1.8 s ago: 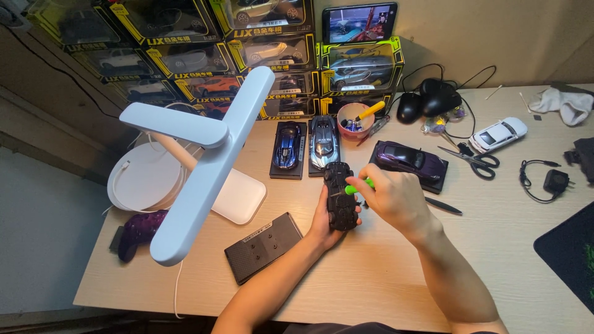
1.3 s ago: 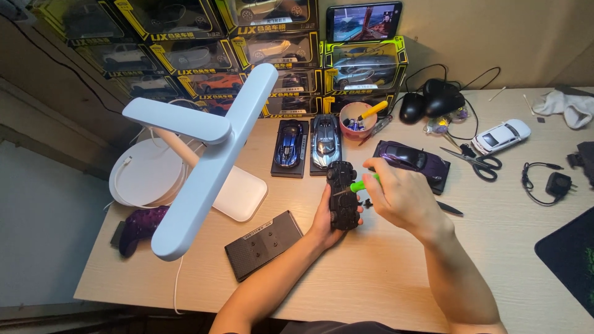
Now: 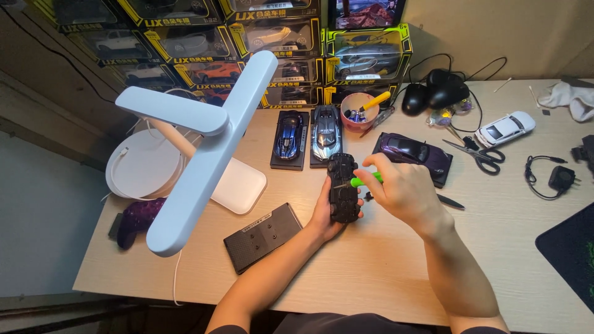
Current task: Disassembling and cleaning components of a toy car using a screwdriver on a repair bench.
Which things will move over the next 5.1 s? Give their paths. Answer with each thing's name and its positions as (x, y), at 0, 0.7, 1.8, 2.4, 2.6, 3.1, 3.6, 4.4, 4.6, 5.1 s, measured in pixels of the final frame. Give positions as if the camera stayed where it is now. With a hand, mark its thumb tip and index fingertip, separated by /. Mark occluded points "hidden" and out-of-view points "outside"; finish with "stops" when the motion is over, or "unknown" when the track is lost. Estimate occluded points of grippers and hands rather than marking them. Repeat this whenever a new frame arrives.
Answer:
green-handled screwdriver: (360, 181) (361, 180) (362, 181) (387, 171) (377, 168) (345, 190) stops
left hand: (329, 175)/(357, 183) (330, 176)/(358, 183) (332, 176)/(358, 184) (329, 176)/(357, 185) (330, 177)/(358, 186) (333, 180)/(358, 188) (334, 178)/(357, 183) (337, 184)/(361, 187) stops
right hand: (363, 171)/(367, 161) (369, 175)/(370, 156) (366, 174)/(374, 160) (387, 155)/(394, 154) (367, 171)/(362, 166) (339, 186)/(345, 191) (340, 192)/(346, 190) (339, 196)/(350, 191) stops

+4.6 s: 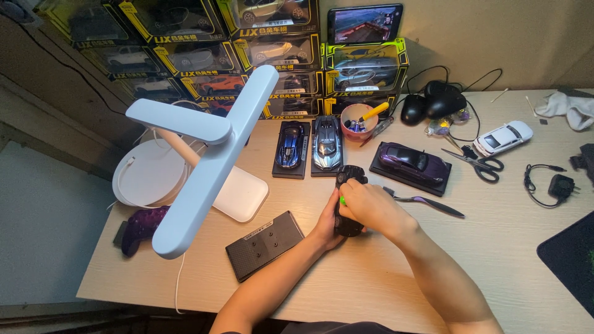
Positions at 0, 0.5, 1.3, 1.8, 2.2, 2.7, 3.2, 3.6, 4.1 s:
green-handled screwdriver: (343, 200) (345, 201) (347, 202) (365, 192) (387, 206) (384, 203) stops
left hand: (338, 192)/(361, 196) (340, 191)/(361, 199) (338, 190)/(360, 196) (332, 186)/(358, 195) stops
right hand: (338, 205)/(350, 199) (341, 207)/(349, 199) (340, 204)/(348, 200) (356, 196)/(362, 193) (390, 217)/(395, 212) (390, 215)/(392, 207) stops

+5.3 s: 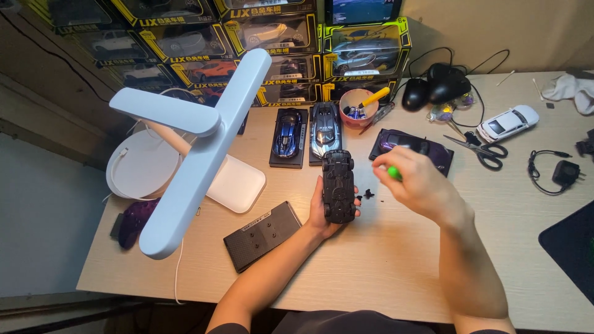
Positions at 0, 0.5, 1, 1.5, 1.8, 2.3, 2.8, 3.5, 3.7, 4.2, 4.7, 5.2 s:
green-handled screwdriver: (393, 173) (372, 173) (370, 171) (368, 172) (367, 172) (372, 177) (372, 176) (371, 179) (370, 181) (372, 174) stops
right hand: (379, 169)/(377, 167) (366, 162)/(378, 173) (366, 157)/(376, 170) (362, 158)/(371, 170) (361, 160)/(372, 169) (371, 179)/(375, 171) (374, 175)/(382, 176) (369, 181)/(382, 178) (367, 183)/(381, 180) (374, 171)/(382, 171) (374, 171)/(379, 168) (372, 172)/(377, 169)

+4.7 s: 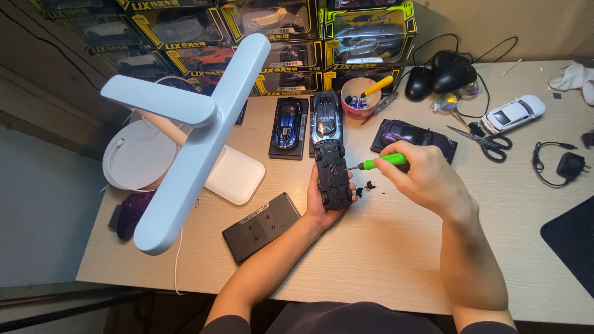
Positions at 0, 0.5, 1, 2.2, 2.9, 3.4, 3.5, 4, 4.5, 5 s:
right hand: (377, 164)/(382, 160) (375, 165)/(380, 162) (373, 166)/(385, 165) (375, 169)/(381, 162) (377, 159)/(380, 135) (376, 164)/(383, 136) (377, 162)/(380, 141) (375, 171)/(380, 146) stops

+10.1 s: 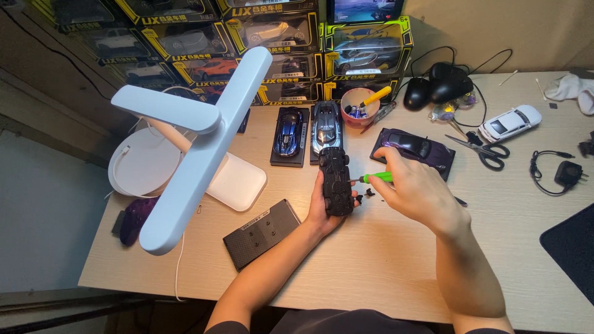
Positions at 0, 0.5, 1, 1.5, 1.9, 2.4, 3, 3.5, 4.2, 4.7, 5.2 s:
green-handled screwdriver: (372, 177) (373, 178) (373, 178) (373, 178) (372, 179) (374, 171) (356, 177) (355, 179) (375, 174) (392, 170) (403, 167)
right hand: (377, 180)/(378, 157) (378, 180)/(379, 159) (378, 181)/(379, 159) (379, 175)/(382, 160) (375, 174)/(381, 156) (384, 167)/(386, 147) (354, 180)/(355, 178) (354, 179)/(358, 182) (377, 180)/(382, 185) (378, 162)/(384, 167) (386, 154)/(400, 167)

